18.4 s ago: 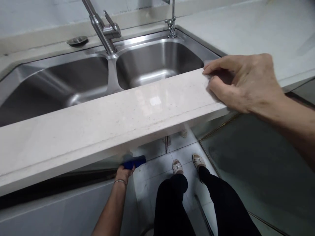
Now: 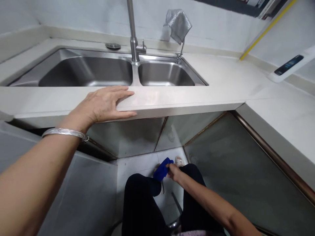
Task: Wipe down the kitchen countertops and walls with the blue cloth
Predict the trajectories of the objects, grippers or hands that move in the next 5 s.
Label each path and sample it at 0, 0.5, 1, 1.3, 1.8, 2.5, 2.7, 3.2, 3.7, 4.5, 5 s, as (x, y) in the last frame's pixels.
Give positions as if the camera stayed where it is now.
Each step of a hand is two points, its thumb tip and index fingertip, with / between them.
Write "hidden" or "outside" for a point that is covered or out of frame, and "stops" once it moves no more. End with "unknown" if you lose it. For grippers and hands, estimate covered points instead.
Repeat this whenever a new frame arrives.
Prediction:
blue cloth: (153, 154) (158, 158) (159, 142) (160, 143) (152, 180) (99, 203) (64, 185) (107, 90) (111, 93) (106, 96) (102, 95)
left hand: (136, 113)/(131, 93) (136, 114)/(133, 94) (136, 113)/(133, 95) (135, 115)/(132, 97) (123, 167)/(139, 157) (83, 209)/(86, 194) (46, 185)/(31, 176) (127, 116)/(125, 92) (124, 102)/(119, 90) (138, 98)/(123, 84) (121, 105)/(121, 90)

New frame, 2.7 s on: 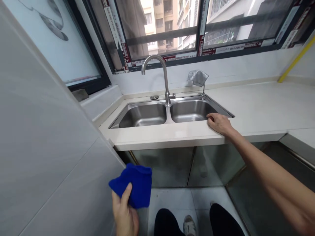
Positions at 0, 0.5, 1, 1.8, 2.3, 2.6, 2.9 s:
blue cloth: (133, 185) (156, 128) (158, 129) (154, 130) (152, 130) (141, 132) (151, 130)
left hand: (128, 181)/(120, 175) (167, 144)/(165, 128) (165, 135)/(161, 126) (173, 131)/(163, 122) (163, 136)/(162, 125) (152, 135)/(151, 125) (165, 137)/(163, 126)

